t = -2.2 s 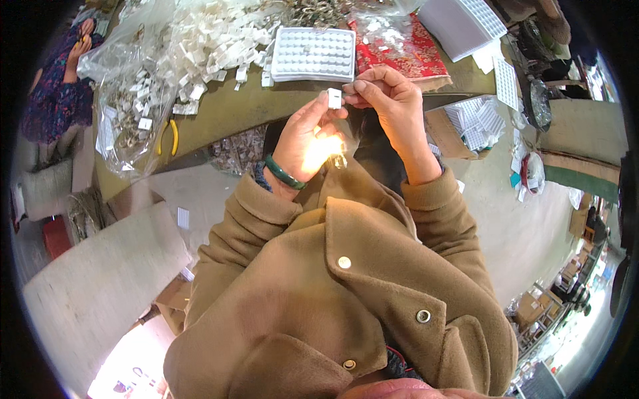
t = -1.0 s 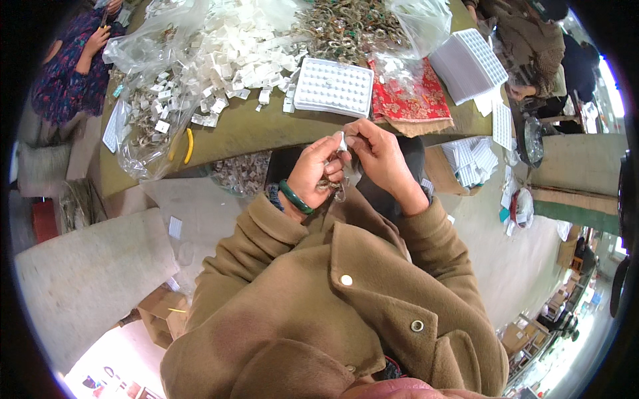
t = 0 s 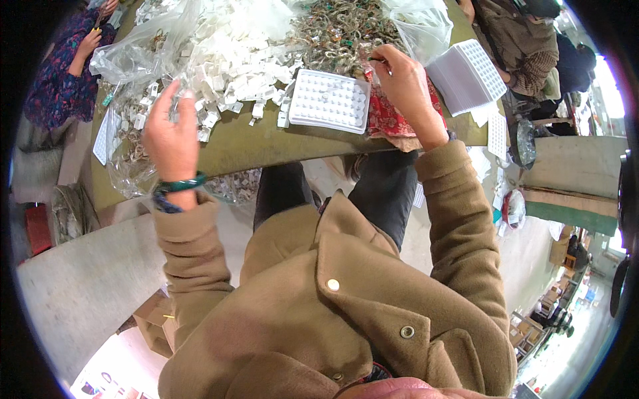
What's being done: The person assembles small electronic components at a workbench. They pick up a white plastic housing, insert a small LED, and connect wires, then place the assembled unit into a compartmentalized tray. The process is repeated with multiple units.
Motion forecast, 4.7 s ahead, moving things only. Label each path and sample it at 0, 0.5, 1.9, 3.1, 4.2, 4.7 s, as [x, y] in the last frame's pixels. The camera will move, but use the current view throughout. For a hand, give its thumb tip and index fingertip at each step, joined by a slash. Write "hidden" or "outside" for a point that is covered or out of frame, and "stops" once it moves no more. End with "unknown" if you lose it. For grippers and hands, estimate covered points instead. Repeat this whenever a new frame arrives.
coiled LED wire with green circuit board: hidden [309, 103] [350, 136] [324, 165] [335, 183] [329, 179]
left hand: [190, 96]/[181, 83] [321, 109]/[325, 98] [343, 143]/[346, 139] [263, 116]/[257, 119] [311, 153]/[318, 138] [305, 146]/[309, 129]
right hand: [375, 62]/[375, 55] [352, 121]/[349, 111] [353, 139]/[355, 134] [333, 151]/[336, 148] [333, 152]/[330, 151] [330, 147]/[325, 149]

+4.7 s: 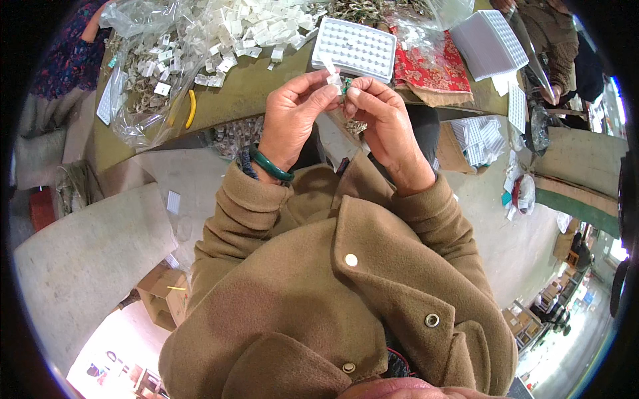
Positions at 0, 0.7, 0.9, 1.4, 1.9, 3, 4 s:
coiled LED wire with green circuit board: [354, 123] [347, 122] [353, 124] [363, 121] [359, 99] hidden hidden
white hinged plastic housing: [332, 76] [345, 76] [351, 76] [330, 85] [325, 77] [353, 106] [377, 138]
left hand: [329, 88]/[333, 73] [336, 92]/[339, 74] [342, 93]/[346, 78] [326, 88]/[336, 85] [310, 80]/[327, 77] [349, 115]/[357, 112] [374, 143]/[380, 144]
right hand: [356, 90]/[351, 91] [347, 93]/[347, 94] [352, 92]/[354, 91] [359, 103]/[361, 91] [350, 94]/[356, 87] [364, 69]/[368, 64] [389, 76]/[390, 67]

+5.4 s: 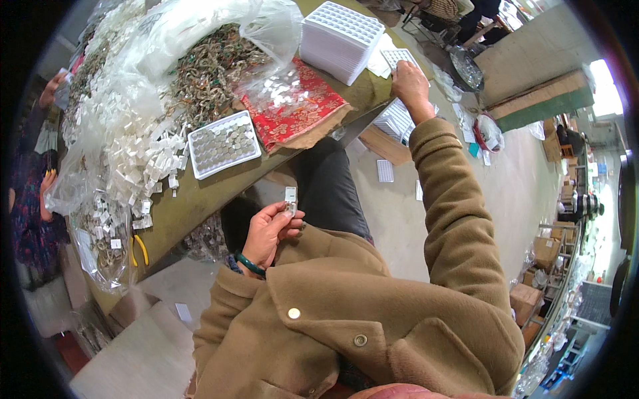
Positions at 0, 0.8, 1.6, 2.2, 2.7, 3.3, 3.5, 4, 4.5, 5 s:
coiled LED wire with green circuit board: hidden [268, 238] [260, 203] hidden hidden [256, 204] hidden hidden hidden hidden
white hinged plastic housing: [291, 199] [261, 198] [236, 173] [236, 174] [235, 179] [231, 180] [233, 179] [236, 183] [241, 183] [246, 190]
left hand: [287, 211]/[294, 204] [264, 208]/[267, 200] [237, 189]/[244, 176] [236, 190]/[241, 175] [238, 198]/[239, 183] [231, 188]/[241, 185] [231, 188]/[241, 183] [239, 197]/[247, 188] [241, 203]/[239, 186] [234, 203]/[248, 195]
right hand: [396, 70]/[399, 69] [273, 136]/[270, 133] [256, 144]/[251, 136] [249, 161]/[248, 152] [247, 189]/[241, 186] [248, 148]/[241, 143] [245, 146]/[241, 143] [248, 185]/[238, 183] [242, 190]/[246, 174] [239, 188]/[233, 193]

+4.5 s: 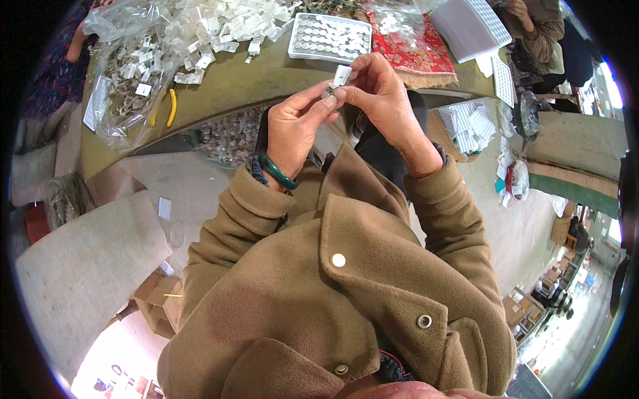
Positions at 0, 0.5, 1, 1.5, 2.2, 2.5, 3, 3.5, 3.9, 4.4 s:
coiled LED wire with green circuit board: hidden hidden [335, 119] [349, 126] [354, 134] [350, 133] [348, 135] [342, 117] [339, 115] [345, 121]
white hinged plastic housing: [338, 81] [337, 90] [330, 93] [349, 104] [369, 101] [364, 98] [361, 99] [345, 76] [341, 77] [352, 84]
left hand: [329, 99]/[331, 84] [317, 97]/[333, 98] [314, 90]/[331, 93] [339, 97]/[352, 106] [366, 100]/[378, 107] [360, 97]/[373, 103] [355, 97]/[370, 105] [329, 75]/[351, 77] [328, 80]/[346, 74] [340, 85]/[357, 83]
right hand: [338, 87]/[349, 75] [337, 83]/[322, 86] [335, 103]/[321, 80] [354, 112]/[345, 90] [401, 64]/[404, 61] [410, 55]/[416, 51] [402, 56]/[402, 50] [388, 57]/[379, 47] [402, 49]/[401, 48] [407, 53]/[411, 56]

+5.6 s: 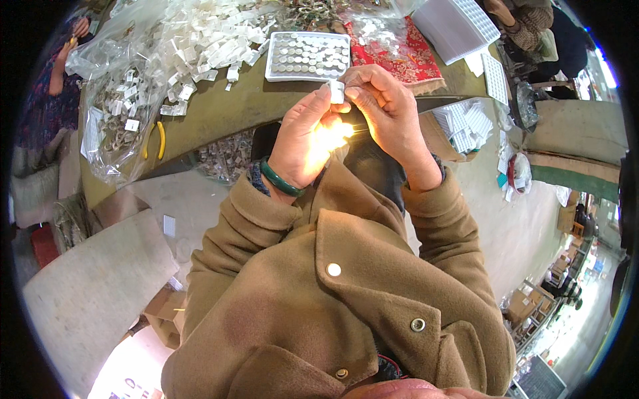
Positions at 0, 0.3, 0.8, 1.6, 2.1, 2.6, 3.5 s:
coiled LED wire with green circuit board: [332, 134] [327, 140] [320, 142] [287, 118] [281, 119] hidden hidden
white hinged plastic housing: [336, 92] [329, 100] [319, 106] [278, 92] [265, 96] hidden hidden
coiled LED wire with green circuit board: hidden hidden hidden hidden hidden [282, 49] [292, 128]
left hand: [322, 92]/[340, 94] [322, 100]/[333, 104] [309, 102]/[322, 106] [268, 85]/[287, 81] [265, 85]/[278, 83] [246, 61]/[246, 37] [282, 97]/[285, 102]
right hand: [351, 90]/[353, 85] [344, 102]/[345, 95] [332, 103]/[330, 96] [324, 21]/[341, 22] [334, 8]/[338, 7] [280, 43]/[281, 41] [381, 69]/[381, 70]

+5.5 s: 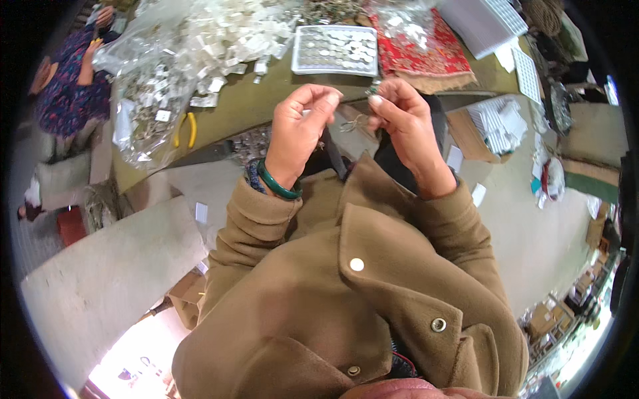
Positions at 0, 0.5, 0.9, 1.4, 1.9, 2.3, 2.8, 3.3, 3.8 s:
coiled LED wire with green circuit board: [357, 120] [352, 139] [309, 136] [316, 146] [325, 141] [335, 140] [340, 106] [336, 101] [335, 100]
white hinged plastic housing: hidden hidden [265, 74] [307, 82] [308, 82] [317, 84] [303, 93] [306, 83] [323, 88]
left hand: [335, 103]/[340, 102] [261, 67]/[250, 72] [248, 85]/[260, 81] [297, 101]/[305, 84] [302, 101]/[304, 79] [313, 101]/[315, 89] [297, 97]/[308, 88] [297, 91]/[311, 83] [320, 100]/[322, 89]
right hand: [378, 98]/[380, 93] [352, 118]/[356, 116] [315, 104]/[316, 104] [320, 98]/[319, 99] [317, 102]/[315, 102] [321, 103]/[321, 102] [336, 104]/[337, 94] [341, 94]/[339, 89] [334, 99]/[340, 73]

